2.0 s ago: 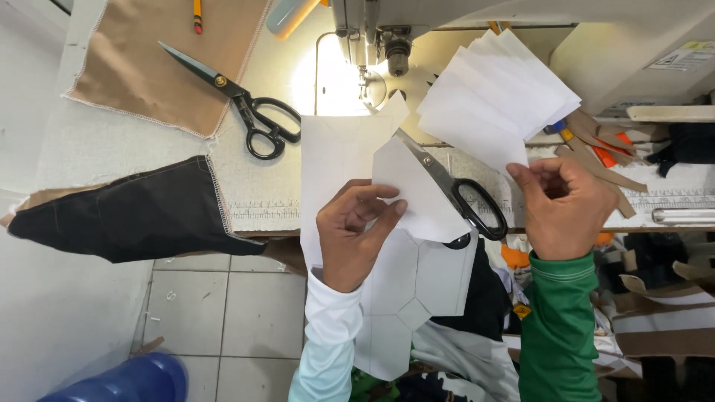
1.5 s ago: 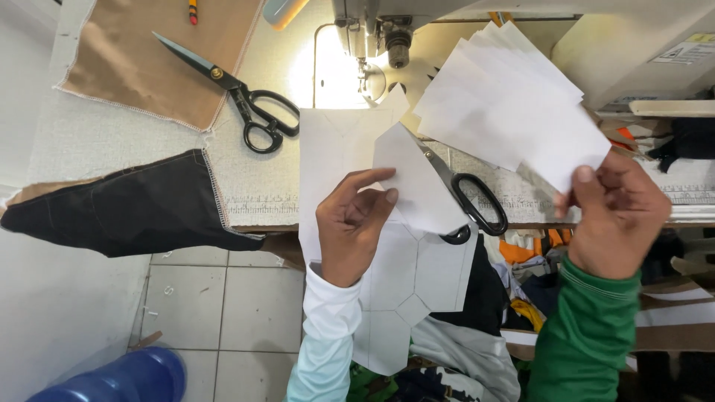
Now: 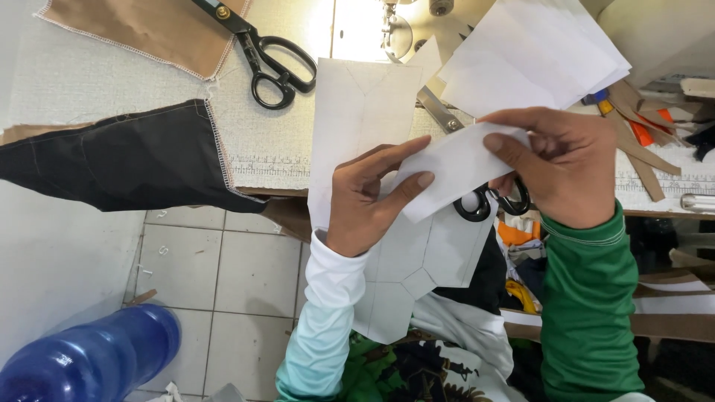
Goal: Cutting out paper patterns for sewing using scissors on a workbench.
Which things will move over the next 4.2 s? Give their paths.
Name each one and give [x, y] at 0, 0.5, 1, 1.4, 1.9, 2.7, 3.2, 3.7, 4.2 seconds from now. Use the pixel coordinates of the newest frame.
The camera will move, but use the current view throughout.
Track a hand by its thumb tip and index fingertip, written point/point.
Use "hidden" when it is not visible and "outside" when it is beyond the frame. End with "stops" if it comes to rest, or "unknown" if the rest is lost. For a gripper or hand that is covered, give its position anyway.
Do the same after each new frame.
white paper pattern piece: [456, 171] [467, 172] [475, 173] [476, 173] [476, 175] [478, 195] [467, 198] [466, 188] [464, 184]
white paper pattern piece: [464, 168] [471, 170] [478, 171] [479, 172] [479, 174] [481, 195] [469, 198] [469, 188] [466, 184]
left hand: [431, 178]/[426, 142] [431, 179]/[428, 153] [433, 180]/[431, 157] [435, 182]/[431, 158] [434, 182]/[431, 158] [428, 194]/[431, 196] [419, 200]/[422, 192] [432, 189]/[426, 183] [428, 185]/[423, 179]
right hand: [487, 139]/[486, 123] [500, 151]/[500, 132] [506, 148]/[507, 131] [508, 150]/[507, 132] [508, 149]/[509, 135] [485, 240]/[491, 247] [464, 232]/[489, 234] [493, 226]/[542, 174] [476, 217]/[490, 178]

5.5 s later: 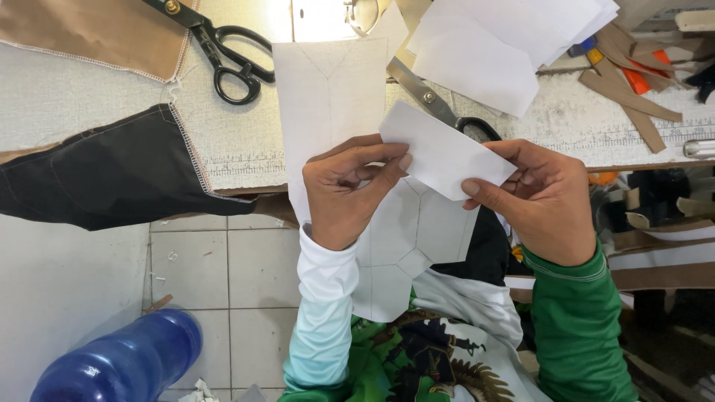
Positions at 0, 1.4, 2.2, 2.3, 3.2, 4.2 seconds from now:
white paper pattern piece: [445, 152] [443, 155] [442, 158] [442, 159] [421, 180] [412, 166]
white paper pattern piece: [447, 152] [445, 155] [444, 158] [445, 159] [424, 180] [414, 165]
left hand: [407, 161]/[401, 149] [410, 165]/[386, 115] [405, 162]/[385, 122] [405, 163]/[383, 124] [390, 181]/[413, 152] [408, 167]/[408, 167]
right hand: [467, 186]/[475, 154] [479, 182]/[490, 157] [484, 178]/[493, 148] [484, 177]/[491, 148] [462, 176]/[449, 149] [414, 128]/[378, 68]

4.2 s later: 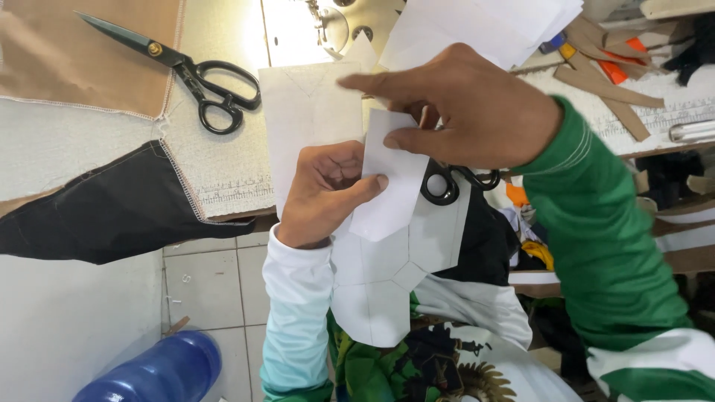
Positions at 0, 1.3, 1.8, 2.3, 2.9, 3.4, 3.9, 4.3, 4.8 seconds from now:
white paper pattern piece: [391, 175] [373, 157] [342, 141] [355, 152] [355, 156] [366, 159] [354, 152] [352, 153] [349, 157]
white paper pattern piece: [393, 174] [374, 156] [343, 138] [356, 150] [356, 154] [367, 157] [354, 150] [352, 151] [349, 156]
silver-bladed scissors with black handles: [440, 173] [440, 173] [440, 173] [440, 173] [440, 173] [439, 133] [552, 190] [496, 233] [484, 229]
left hand: [388, 176]/[388, 176] [369, 156]/[364, 117] [345, 147]/[342, 107] [369, 167]/[372, 163] [369, 167]/[367, 173] [382, 170]/[379, 178] [366, 168]/[368, 154] [364, 165]/[361, 177] [359, 168]/[363, 176]
right hand: [390, 139]/[347, 85] [363, 111]/[344, 95] [373, 169]/[381, 152] [385, 151]/[383, 148] [442, 143]/[450, 115] [458, 179]/[446, 109] [575, 262]/[559, 177] [514, 293]/[504, 228] [500, 288]/[494, 223]

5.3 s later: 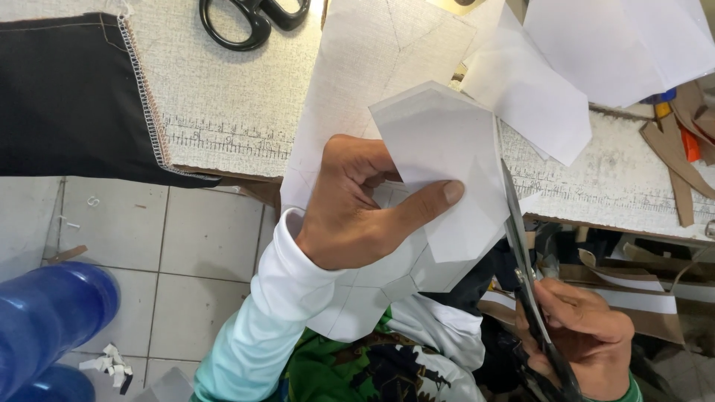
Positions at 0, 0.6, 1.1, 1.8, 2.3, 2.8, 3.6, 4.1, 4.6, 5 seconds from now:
white paper pattern piece: [445, 164] [445, 168] [452, 175] [458, 183] [461, 185] [461, 188] [476, 245] [479, 250] [458, 257] [462, 253]
white paper pattern piece: [446, 162] [446, 166] [453, 172] [459, 181] [463, 182] [462, 186] [478, 242] [481, 247] [459, 256] [464, 252]
silver-bladed scissors with black handles: [525, 279] [526, 277] [522, 264] [518, 259] [514, 261] [509, 258] [675, 156] [671, 166] [631, 159] [632, 160]
left hand: [458, 187]/[443, 204] [458, 188]/[443, 205] [465, 194]/[448, 211] [475, 202]/[458, 216] [476, 205]/[458, 217] [475, 209]/[462, 213] [486, 263]/[487, 260] [491, 270]/[493, 260] [494, 218]/[471, 234] [492, 208]/[422, 234]
right hand: [528, 353]/[543, 279] [525, 350]/[545, 277] [515, 336]/[531, 265] [510, 338]/[527, 262] [498, 339]/[524, 268] [494, 340]/[523, 271] [502, 226]/[607, 176] [506, 220]/[592, 183] [486, 218]/[554, 184] [489, 215]/[557, 181]

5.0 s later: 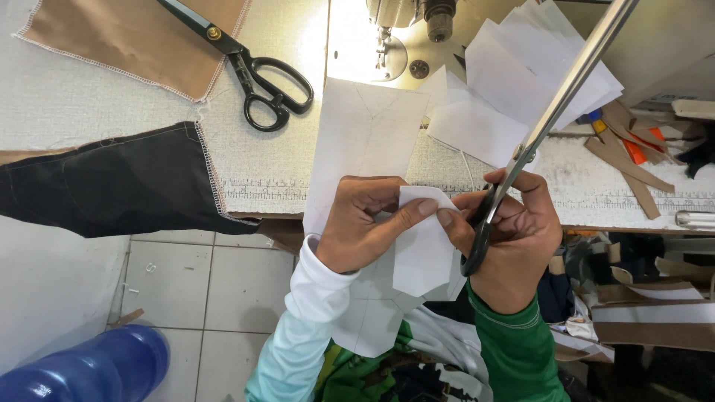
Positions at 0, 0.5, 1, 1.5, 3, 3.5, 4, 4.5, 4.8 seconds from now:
white paper pattern piece: [425, 241] [425, 241] [418, 240] [410, 237] stops
white paper pattern piece: [426, 240] [426, 240] [420, 239] [410, 236] stops
silver-bladed scissors with black handles: [522, 159] [524, 162] [535, 277] [523, 293] [501, 277] stops
left hand: [433, 203]/[391, 228] [435, 205]/[419, 224] [429, 204]/[374, 228] [421, 203]/[365, 227] [422, 205]/[372, 229] stops
right hand: [442, 213]/[488, 183] [444, 212]/[489, 184] [528, 345]/[515, 251] [549, 354]/[531, 285] [528, 345]/[515, 277] [529, 345]/[517, 276] [528, 345]/[517, 274] stops

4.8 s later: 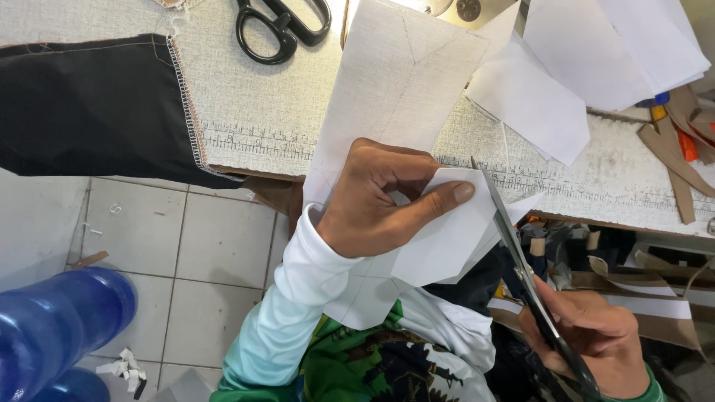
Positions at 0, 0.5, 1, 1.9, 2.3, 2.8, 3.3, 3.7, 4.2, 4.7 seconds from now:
white paper pattern piece: [445, 228] [444, 229] [452, 225] [449, 182] [442, 171] [411, 148] stops
white paper pattern piece: [446, 227] [446, 228] [454, 224] [451, 181] [444, 170] [412, 147] stops
silver-bladed scissors with black handles: [525, 276] [524, 275] [567, 233] [570, 135] [572, 132] [543, 286] [493, 285] [493, 280] [492, 277] [488, 275]
left hand: [471, 188]/[400, 211] [469, 189]/[393, 207] [465, 174]/[390, 202] [486, 241]/[483, 231] [480, 224]/[469, 224] [467, 188]/[436, 203] [470, 178]/[441, 199] [471, 177]/[443, 203] [474, 175]/[440, 208] [474, 176]/[433, 213]
right hand: [537, 350]/[541, 275] [533, 353]/[540, 275] [493, 293]/[537, 242] [486, 221]/[532, 170] [489, 229]/[536, 161] [537, 360]/[548, 278] [497, 367]/[506, 287] [490, 362]/[505, 284] [485, 358]/[502, 282] [477, 353]/[500, 282]

